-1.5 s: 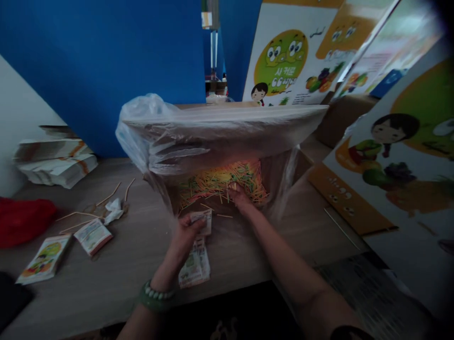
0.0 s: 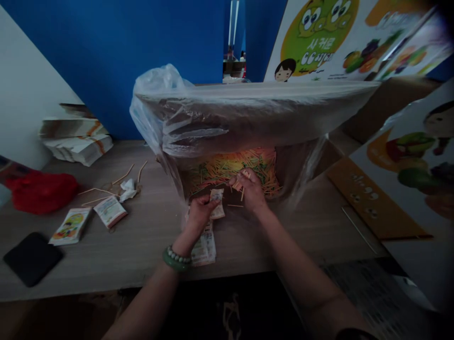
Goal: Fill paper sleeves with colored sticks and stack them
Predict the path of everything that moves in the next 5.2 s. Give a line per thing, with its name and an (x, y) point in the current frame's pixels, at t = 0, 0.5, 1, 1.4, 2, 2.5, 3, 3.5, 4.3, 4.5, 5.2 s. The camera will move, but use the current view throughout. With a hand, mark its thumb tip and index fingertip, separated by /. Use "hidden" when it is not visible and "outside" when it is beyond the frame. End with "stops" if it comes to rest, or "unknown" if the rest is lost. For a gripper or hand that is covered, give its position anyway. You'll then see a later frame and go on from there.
white printed paper sleeve: (216, 203) (224, 205) (228, 191) (213, 216) (129, 243) stops
white printed paper sleeve: hidden hidden hidden hidden (200, 249) (200, 249) (193, 246) (206, 214) (207, 206) (216, 186) (218, 180)
bunch of colored sticks: (239, 185) (230, 187) hidden hidden hidden hidden hidden hidden hidden hidden hidden
bunch of colored sticks: hidden hidden hidden hidden hidden hidden hidden hidden (245, 182) (238, 179) (232, 181)
left hand: (222, 200)/(220, 202) (229, 203)/(226, 205) (227, 186)/(231, 185) (212, 215)/(212, 215) (164, 233)/(162, 236) (191, 238)/(185, 246) (194, 232)/(190, 225) (211, 209)/(207, 204) (215, 199)/(212, 196) (221, 182)/(218, 180) (223, 179)/(222, 176)
right hand: (238, 174)/(239, 177) (229, 178)/(230, 182) (234, 182)/(230, 173) (212, 222)/(206, 222) (254, 211)/(253, 209) (237, 207)/(231, 202) (251, 190)/(248, 184) (249, 177)/(250, 173) (240, 176)/(242, 181) (231, 179)/(235, 184) (226, 179)/(223, 179)

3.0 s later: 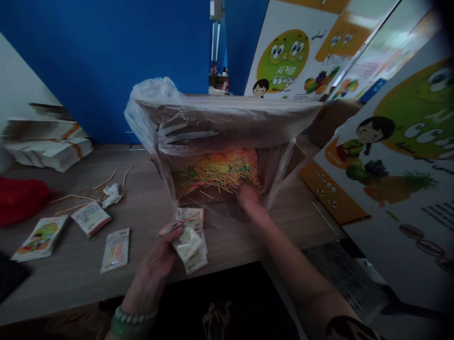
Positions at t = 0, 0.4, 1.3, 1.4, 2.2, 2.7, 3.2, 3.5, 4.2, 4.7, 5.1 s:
white printed paper sleeve: (186, 242) (197, 212) (198, 204) (206, 185) (207, 180) (196, 176) (199, 198) (198, 188) (193, 178) (202, 196) (198, 201)
bunch of colored sticks: hidden hidden (232, 182) (225, 179) (220, 182) (230, 179) (236, 184) (214, 183) (215, 179) (216, 183) (209, 186)
left hand: (186, 229)/(182, 223) (201, 207)/(198, 203) (205, 197)/(202, 195) (210, 181)/(208, 180) (212, 179)/(211, 177) (205, 175)/(201, 172) (208, 195)/(205, 194) (206, 187)/(206, 186) (198, 176)/(198, 178) (206, 189)/(204, 189) (202, 195)/(202, 194)
right hand: (237, 189)/(235, 184) (235, 178)/(235, 174) (227, 177)/(229, 181) (219, 179)/(223, 184) (215, 180)/(212, 180) (225, 180)/(221, 177) (231, 181)/(228, 178) (210, 180)/(209, 180) (213, 180)/(213, 180) (214, 181)/(212, 181) (208, 184)/(208, 184)

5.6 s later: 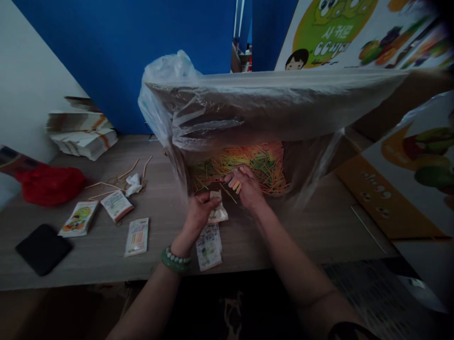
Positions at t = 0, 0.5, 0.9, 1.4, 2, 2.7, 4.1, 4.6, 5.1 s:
white printed paper sleeve: (216, 207) (225, 210) (228, 212) (229, 214) (233, 163) (234, 171) (144, 236) (145, 241) (145, 241)
white printed paper sleeve: (209, 251) (209, 251) (209, 251) (209, 251) (209, 251) (209, 251) (207, 251) (212, 244) (215, 223)
bunch of colored sticks: (235, 184) (235, 181) (229, 191) (231, 197) hidden hidden hidden hidden hidden
left hand: (223, 198)/(221, 201) (231, 203)/(229, 204) (234, 203)/(230, 204) (236, 205)/(233, 206) (234, 166)/(237, 161) (237, 158)/(234, 159) (160, 230)/(162, 224) (201, 247)/(199, 236) (207, 227)/(201, 215)
right hand: (234, 169)/(234, 171) (242, 164)/(240, 169) (234, 175)/(233, 180) (234, 183)/(234, 189) (240, 152)/(238, 155) (244, 153)/(239, 154) (209, 238)/(218, 229) (218, 238)/(222, 235) (230, 215)/(225, 220)

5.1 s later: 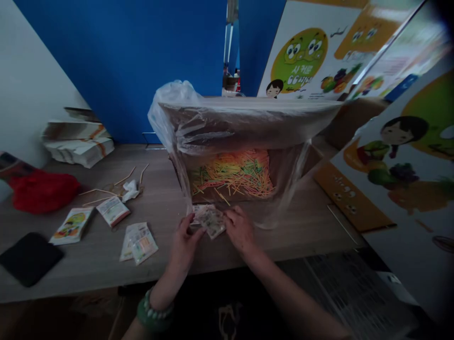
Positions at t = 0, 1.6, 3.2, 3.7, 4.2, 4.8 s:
white printed paper sleeve: (211, 222) hidden (221, 195) (219, 215) (218, 218) (214, 215)
bunch of colored sticks: hidden hidden (236, 180) (231, 189) (220, 199) (219, 201)
left hand: (203, 226)/(197, 216) (224, 188)/(229, 187) (224, 193)/(222, 195) (226, 211)/(223, 211) (223, 214)/(220, 215) (219, 209)/(218, 209)
right hand: (224, 215)/(220, 220) (229, 182)/(224, 181) (235, 175)/(235, 175) (236, 173)/(236, 177) (224, 187)/(224, 190) (224, 192)/(223, 197)

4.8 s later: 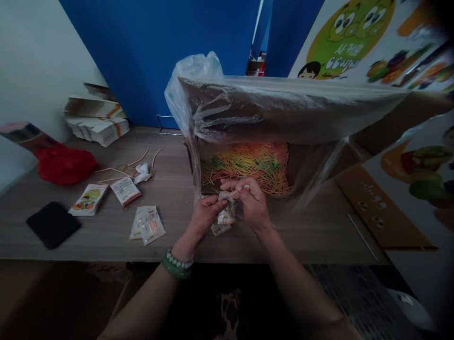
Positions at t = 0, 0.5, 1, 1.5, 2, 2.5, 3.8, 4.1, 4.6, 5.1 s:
white printed paper sleeve: (226, 209) (225, 213) (218, 209) (205, 218) (155, 223) (169, 221) (163, 219) stops
white printed paper sleeve: (221, 228) (221, 228) (221, 228) (221, 228) (216, 221) (218, 217) (228, 212) (228, 212) (225, 203) (234, 179)
left hand: (231, 202)/(230, 203) (230, 204)/(230, 205) (223, 196)/(225, 198) (204, 217)/(209, 217) (159, 215)/(159, 213) (164, 217)/(164, 209) (227, 208)/(225, 208) (229, 208)/(227, 208) (227, 201)/(223, 201) (236, 172)/(239, 165)
right hand: (240, 185)/(237, 191) (241, 184)/(238, 189) (220, 203)/(217, 192) (211, 223)/(213, 226) (220, 220)/(226, 215) (227, 216)/(225, 219) (236, 169)/(234, 167) (244, 169)/(240, 167) (243, 164)/(241, 164) (222, 177)/(220, 177)

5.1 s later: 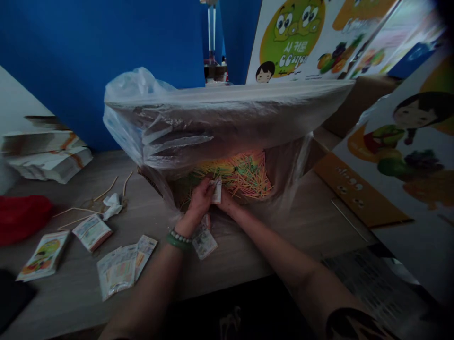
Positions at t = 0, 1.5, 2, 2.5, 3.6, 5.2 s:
white printed paper sleeve: (214, 192) (203, 224) (203, 226) (203, 228) (184, 244) (117, 264)
bunch of colored sticks: hidden (219, 194) (204, 202) (197, 217) hidden hidden
left hand: (215, 185)/(217, 176) (206, 217)/(205, 220) unknown
right hand: (202, 192)/(201, 191) (216, 182)/(218, 179) (207, 187)/(209, 191) (197, 202)/(200, 204) (186, 251)/(186, 251) (210, 237)/(209, 233)

